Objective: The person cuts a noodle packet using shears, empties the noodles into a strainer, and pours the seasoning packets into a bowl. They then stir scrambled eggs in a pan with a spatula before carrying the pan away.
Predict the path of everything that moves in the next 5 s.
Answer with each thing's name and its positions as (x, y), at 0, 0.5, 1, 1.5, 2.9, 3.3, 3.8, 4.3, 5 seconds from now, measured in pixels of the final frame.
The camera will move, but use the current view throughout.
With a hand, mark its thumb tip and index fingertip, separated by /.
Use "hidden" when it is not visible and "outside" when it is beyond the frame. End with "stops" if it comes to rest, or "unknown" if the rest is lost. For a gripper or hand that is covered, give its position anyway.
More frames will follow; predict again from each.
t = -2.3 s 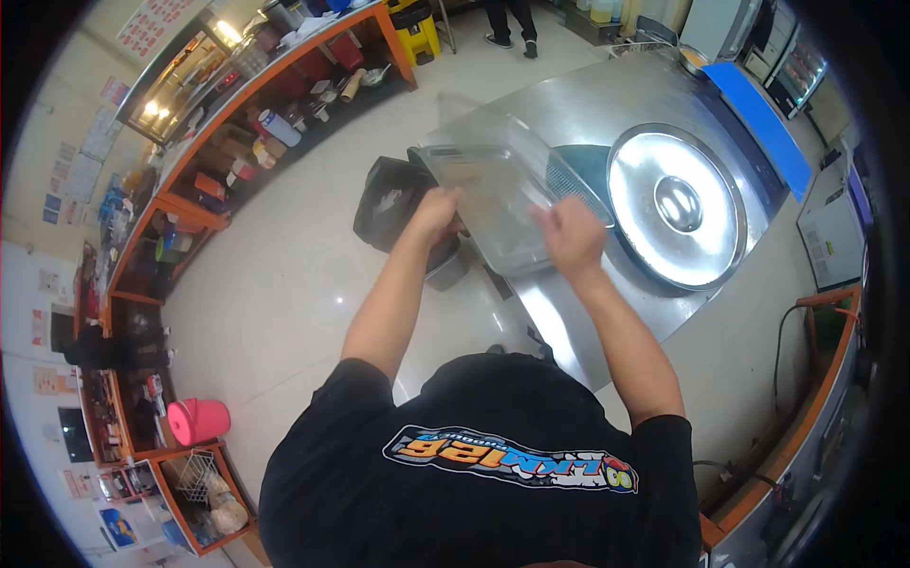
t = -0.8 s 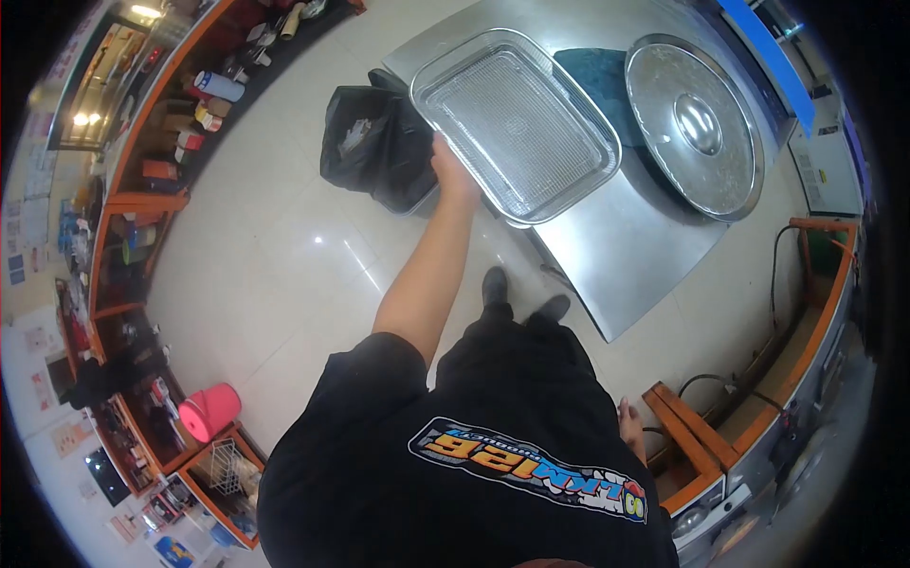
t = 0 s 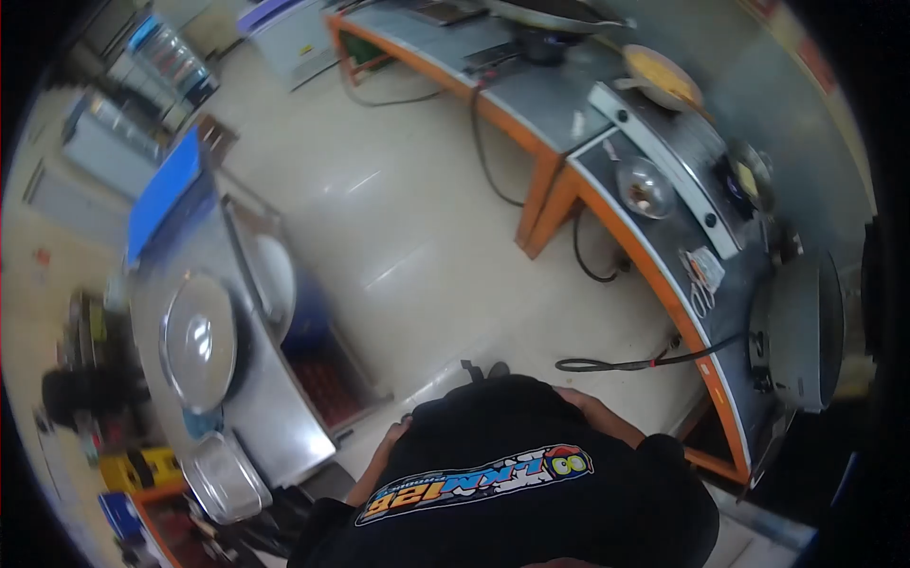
pink spatula with wooden handle: (697, 108) (697, 108) (689, 96) (705, 84) (675, 74) (698, 72) (686, 81) (686, 89) (681, 82)
left hand: (410, 416)/(403, 429) (489, 239)/(485, 255) (610, 72)/(614, 88) (635, 81)/(633, 92) stops
right hand: (538, 391)/(532, 401) (610, 272)/(607, 278) (694, 95)/(706, 99) (722, 81)/(728, 88) (685, 78)/(690, 83) (713, 74)/(717, 79) (692, 73)/(696, 79) (708, 95)/(705, 88) (694, 87)/(694, 84)

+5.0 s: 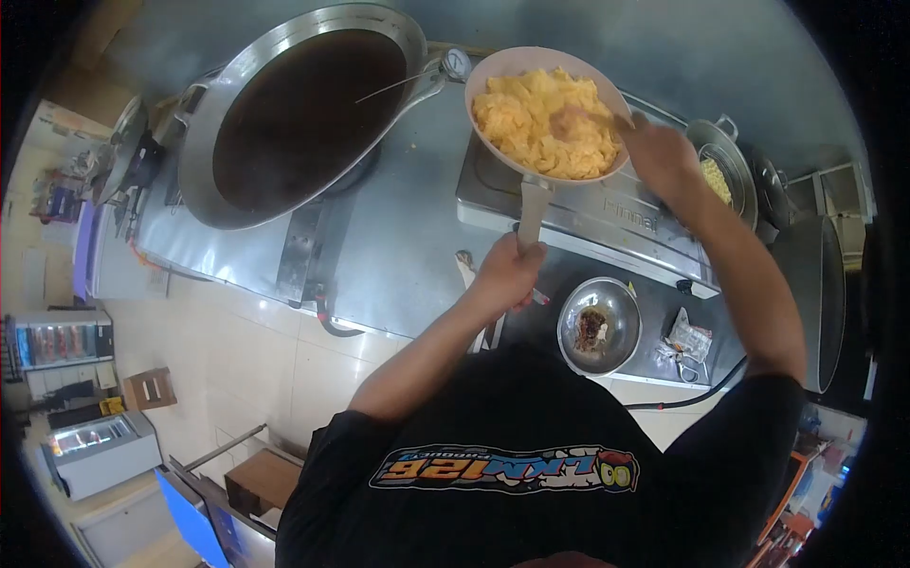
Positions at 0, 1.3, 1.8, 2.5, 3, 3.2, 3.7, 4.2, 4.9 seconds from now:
pink spatula with wooden handle: (600, 121) (610, 103) (628, 144) (595, 122) (594, 174) (597, 170) (591, 144) (604, 62) (568, 89)
right hand: (643, 148)/(635, 131) (624, 107)/(623, 108) (667, 194)/(653, 154) (617, 147)/(610, 127) (646, 246)/(634, 196) (635, 214)/(623, 178) (651, 172)/(627, 154) (645, 72)/(641, 75) (617, 86)/(600, 75)

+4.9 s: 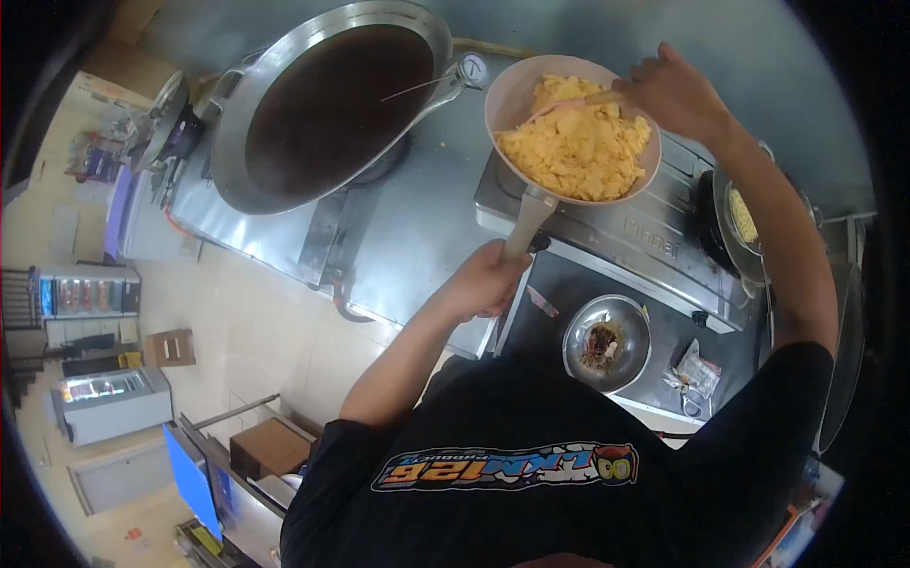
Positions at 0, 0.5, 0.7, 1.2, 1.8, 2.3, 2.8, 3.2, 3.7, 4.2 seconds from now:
pink frying pan with scrambled eggs: (572, 131) (558, 134) (555, 135) (549, 136) (557, 137) (570, 137) (580, 144) (590, 197) (461, 509) outside
pink spatula with wooden handle: (590, 101) (622, 189) (607, 161) (584, 177) (589, 221) (589, 221) (589, 221) (602, 240) (548, 464) (494, 549)
left hand: (529, 258)/(520, 269) (532, 260)/(523, 272) (537, 263)/(528, 276) (530, 234)/(531, 267) (527, 208)/(536, 253) (537, 217)/(536, 256) (545, 223)/(538, 253) (565, 305)/(540, 314) (542, 543)/(531, 538) outside
right hand: (642, 101)/(624, 88) (673, 248)/(654, 202) (658, 203)/(645, 172) (614, 213)/(614, 194) (535, 267)/(539, 258) (535, 244)/(530, 240) (624, 276)/(584, 283) (604, 306)/(614, 297) (563, 534)/(587, 513) outside/(534, 560)

